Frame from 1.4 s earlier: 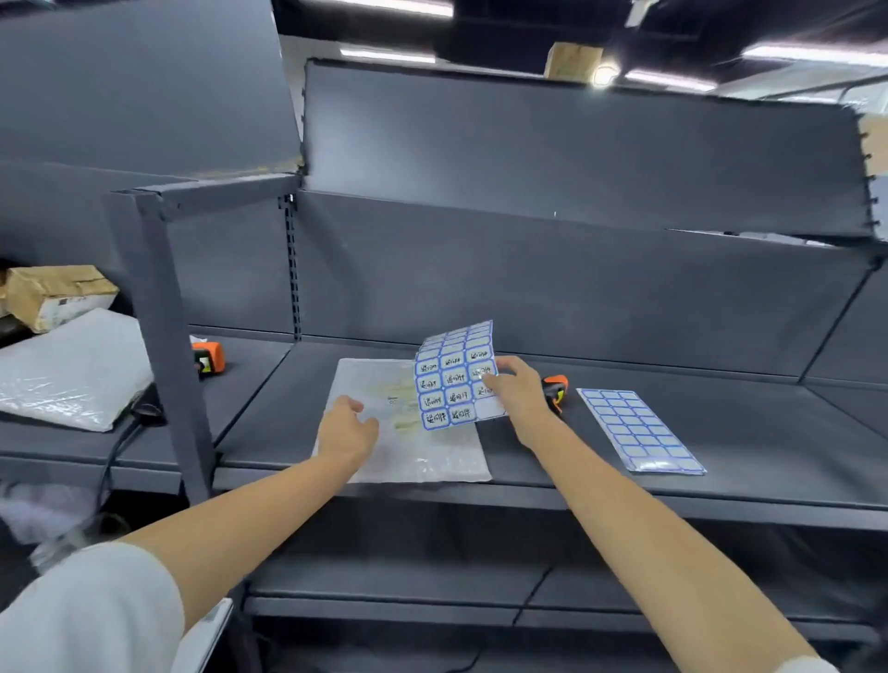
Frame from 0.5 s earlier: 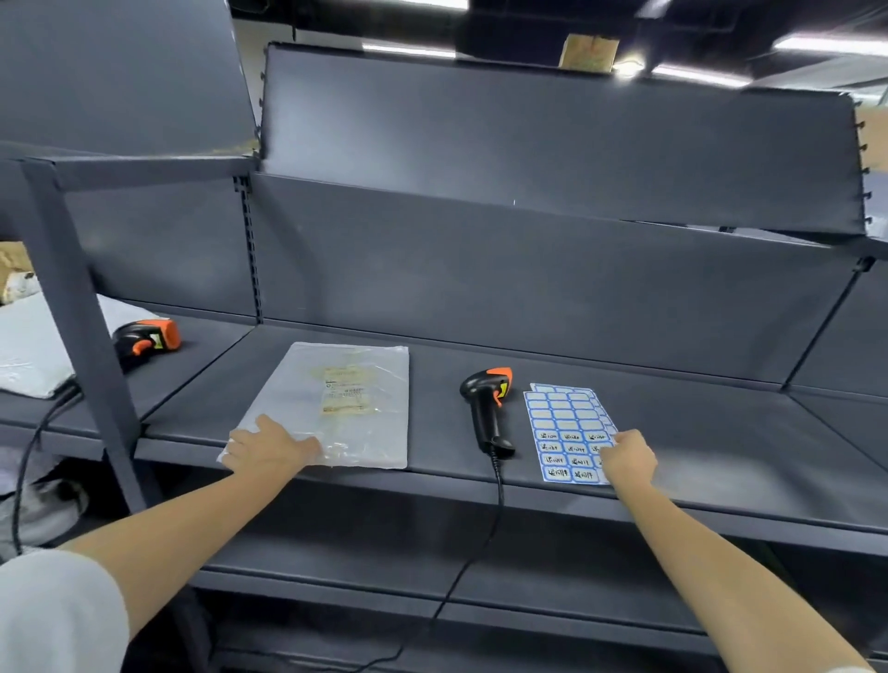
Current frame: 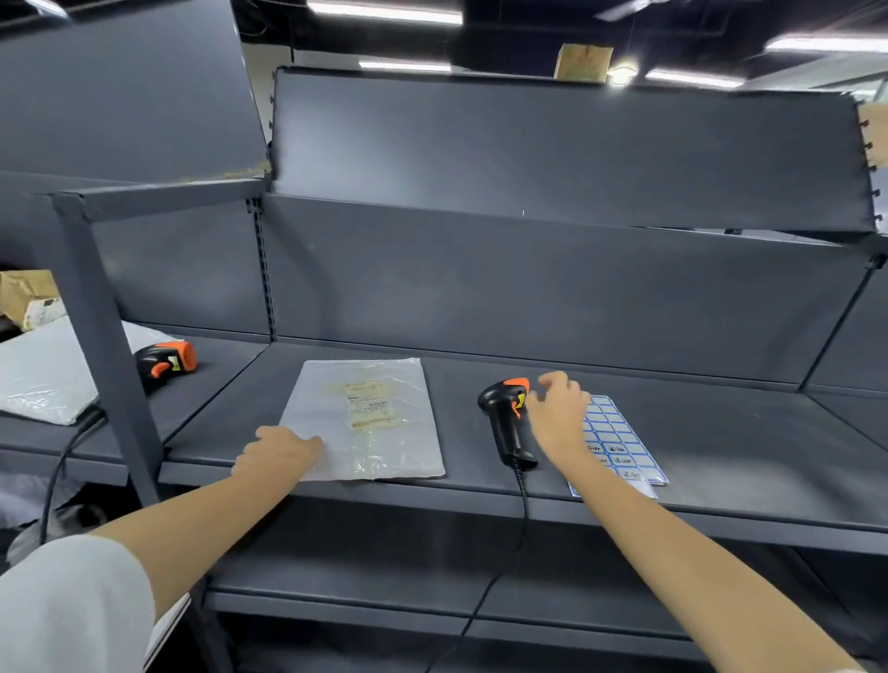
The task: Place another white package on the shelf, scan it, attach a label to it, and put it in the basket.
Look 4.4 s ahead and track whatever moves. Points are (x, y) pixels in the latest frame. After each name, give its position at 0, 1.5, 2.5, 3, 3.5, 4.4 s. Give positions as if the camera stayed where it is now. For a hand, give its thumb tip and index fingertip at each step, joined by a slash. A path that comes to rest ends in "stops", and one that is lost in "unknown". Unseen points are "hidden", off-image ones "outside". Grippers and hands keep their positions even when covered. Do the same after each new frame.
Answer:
white plastic mailer package: (364, 416) (383, 387) (378, 388) (396, 381) (398, 380) (366, 388)
black and orange barcode scanner: (506, 418) (506, 418) (522, 384) (449, 396) (444, 397) (507, 398)
left hand: (314, 438)/(267, 448) (333, 396)/(324, 392) (325, 403)/(320, 398) (350, 394)/(344, 390) (350, 391)/(344, 388) (313, 397)/(308, 395)
right hand: (537, 392)/(543, 383) (436, 401)/(449, 392) (500, 397)/(516, 396) (435, 414)/(437, 418) (431, 419)/(434, 426) (491, 406)/(504, 402)

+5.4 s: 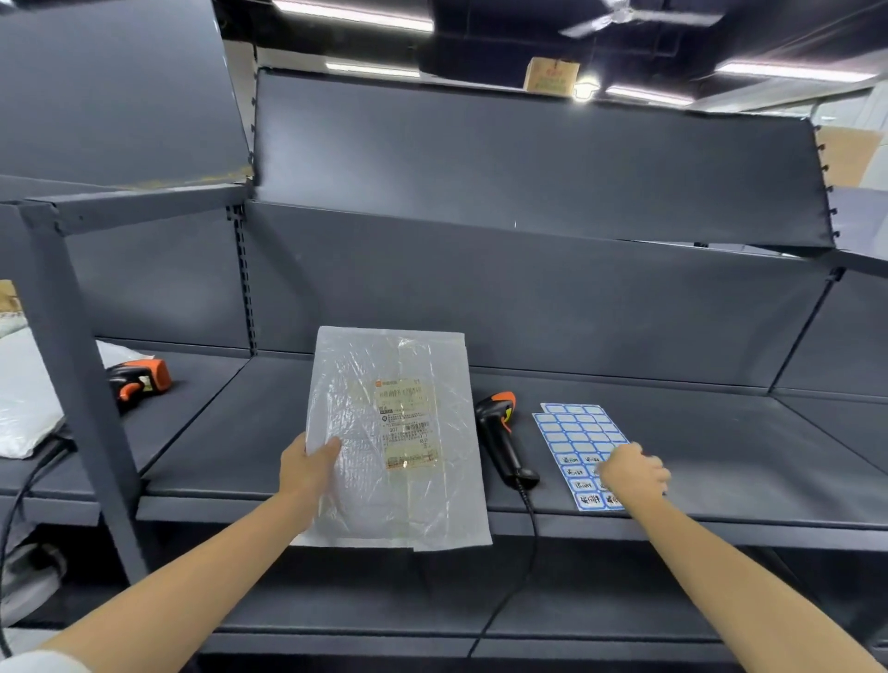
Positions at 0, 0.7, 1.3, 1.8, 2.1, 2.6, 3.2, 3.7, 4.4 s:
white plastic mailer package: (394, 433) (395, 470) (392, 484) stops
blue label sheet with handwriting: (583, 459) (591, 460) (531, 357) (408, 379) (392, 418) (384, 417) (354, 413) (356, 418) (381, 428)
left hand: (333, 438)/(329, 435) (339, 465)/(307, 464) (381, 419)/(355, 410) (404, 442)/(406, 424) (387, 438)/(392, 424) (386, 438)/(382, 421) (385, 434)/(360, 409) (381, 440)/(372, 407) (381, 459)/(362, 437)
right hand: (605, 467)/(632, 462) (602, 478)/(659, 480) (553, 391)/(565, 387) (435, 410)/(443, 407) (425, 416)/(427, 402) (401, 433)/(399, 417) (398, 433)/(387, 439) (406, 431)/(401, 437) (433, 425)/(428, 428)

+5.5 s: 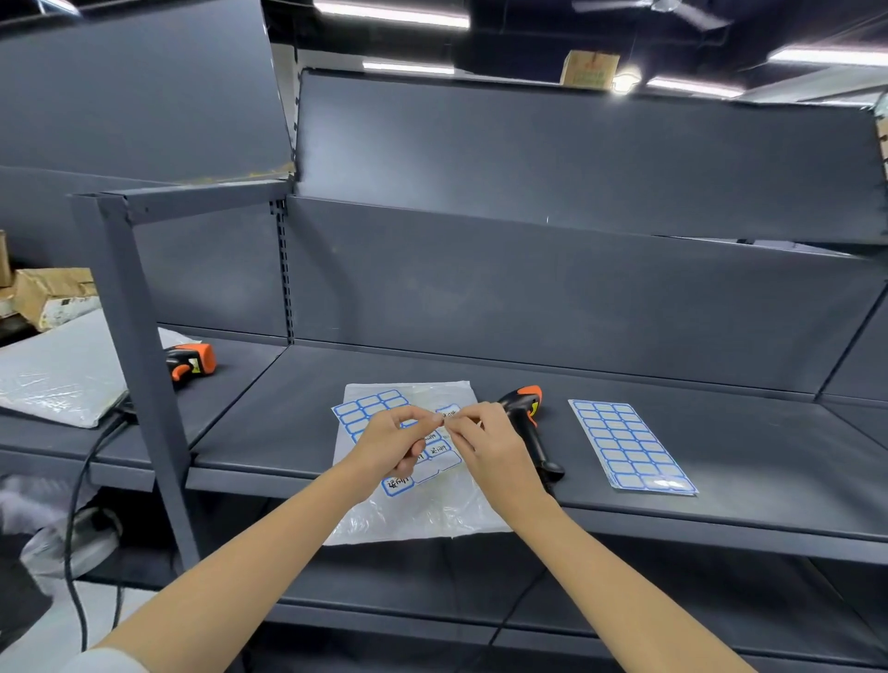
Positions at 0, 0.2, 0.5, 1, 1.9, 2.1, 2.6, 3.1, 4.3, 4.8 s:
blue label sheet with handwriting: (393, 436) (393, 435) (393, 435) (394, 435) (380, 438) (363, 438) (358, 414) (361, 424) (469, 409) (634, 422)
left hand: (441, 415)/(440, 425) (438, 418)/(436, 427) (436, 423)/(431, 434) (435, 421)/(432, 432) (378, 450)/(335, 455) (350, 451)/(328, 438) (337, 427)/(320, 410) (338, 435)/(321, 417) (450, 411)/(436, 390) (494, 436)/(475, 413)
right hand: (458, 428)/(455, 425) (453, 434)/(447, 426) (459, 409)/(461, 407) (463, 407)/(461, 411) (492, 411)/(489, 413) (485, 417)/(482, 420) (466, 426)/(462, 433) (467, 424)/(466, 426) (502, 384)/(505, 377) (662, 424)/(665, 412)

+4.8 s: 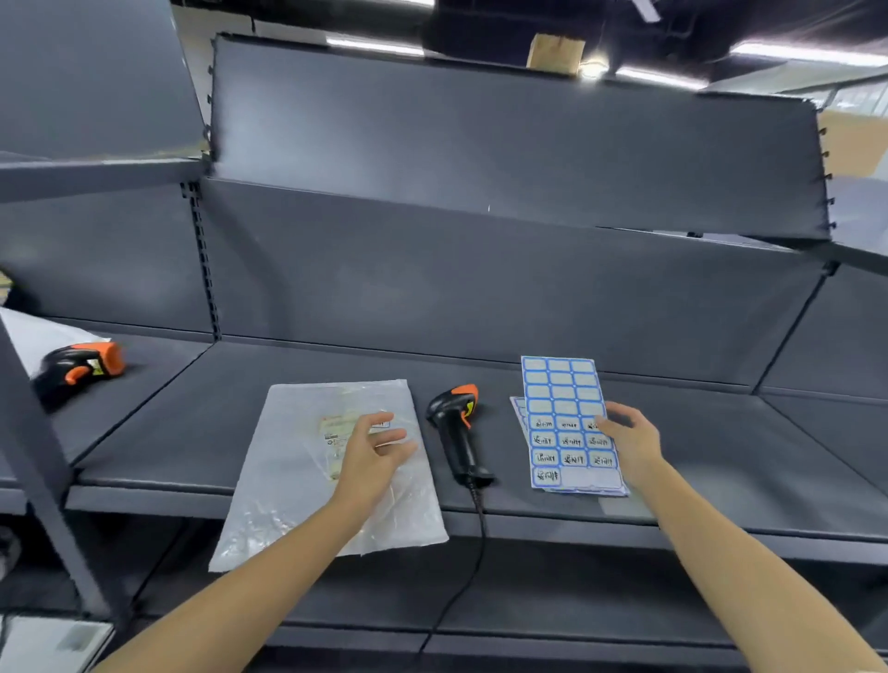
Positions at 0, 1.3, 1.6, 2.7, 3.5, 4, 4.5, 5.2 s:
white plastic mailer package: (333, 466) (324, 479) (303, 470) outside outside outside outside outside
blue label sheet with handwriting: (569, 422) (561, 455) stops
left hand: (413, 443)/(396, 418) (252, 513)/(246, 512) (218, 520)/(211, 505) outside outside outside outside outside
right hand: (595, 424)/(600, 411) (396, 476)/(426, 465) (371, 475)/(395, 477) outside outside outside outside outside

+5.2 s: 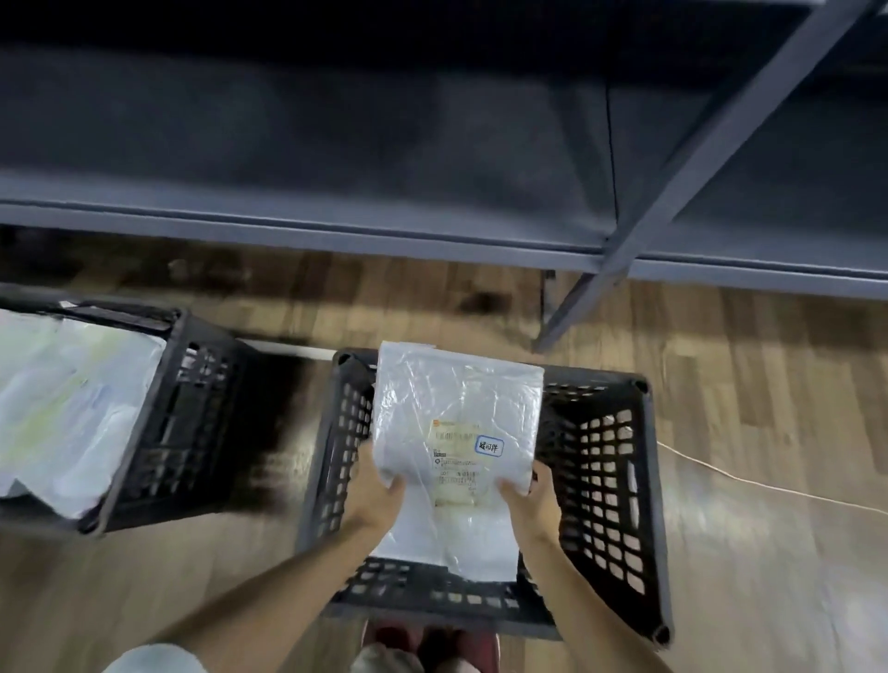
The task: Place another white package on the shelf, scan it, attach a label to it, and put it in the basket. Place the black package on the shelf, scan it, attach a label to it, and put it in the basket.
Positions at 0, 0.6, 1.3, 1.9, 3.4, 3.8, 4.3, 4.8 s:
white plastic mailer package: (452, 461) (437, 473) (421, 441) stops
left hand: (397, 475)/(381, 439) (390, 488)/(385, 439) (377, 445)/(372, 387) unknown
right hand: (499, 479)/(520, 461) (472, 494)/(474, 453) (440, 456)/(450, 410) unknown

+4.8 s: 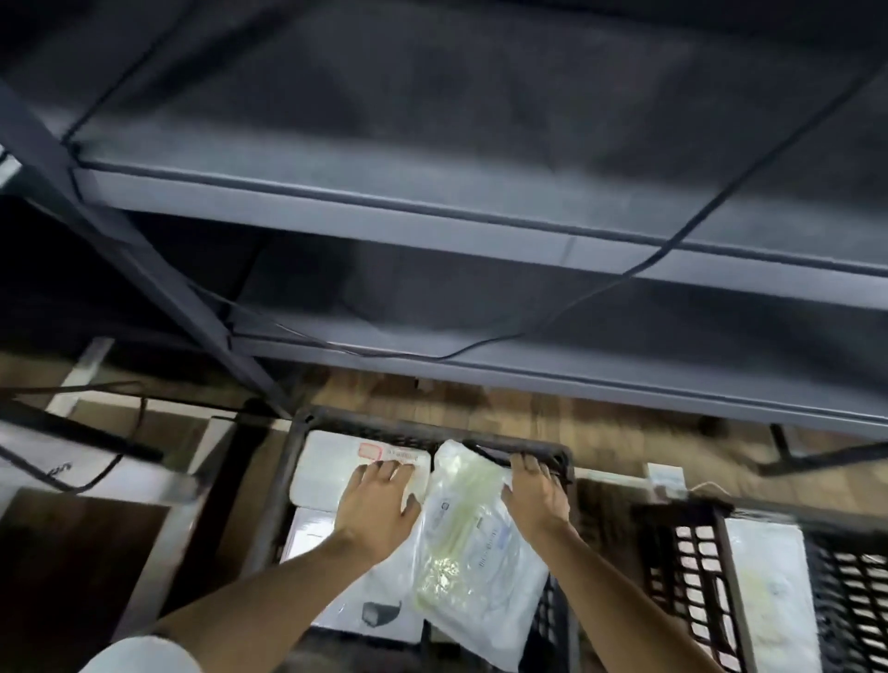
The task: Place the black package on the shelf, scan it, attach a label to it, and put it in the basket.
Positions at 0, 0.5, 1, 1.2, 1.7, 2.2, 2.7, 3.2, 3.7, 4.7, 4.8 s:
small black package: (488, 452) (493, 452) (497, 337) outside hidden hidden hidden hidden hidden hidden hidden
left hand: (414, 488)/(414, 457) (412, 487)/(411, 456) (399, 330)/(380, 367) (337, 7)/(321, 65) unknown
right hand: (507, 483)/(513, 457) (529, 465)/(513, 445) (609, 507)/(532, 404) unknown

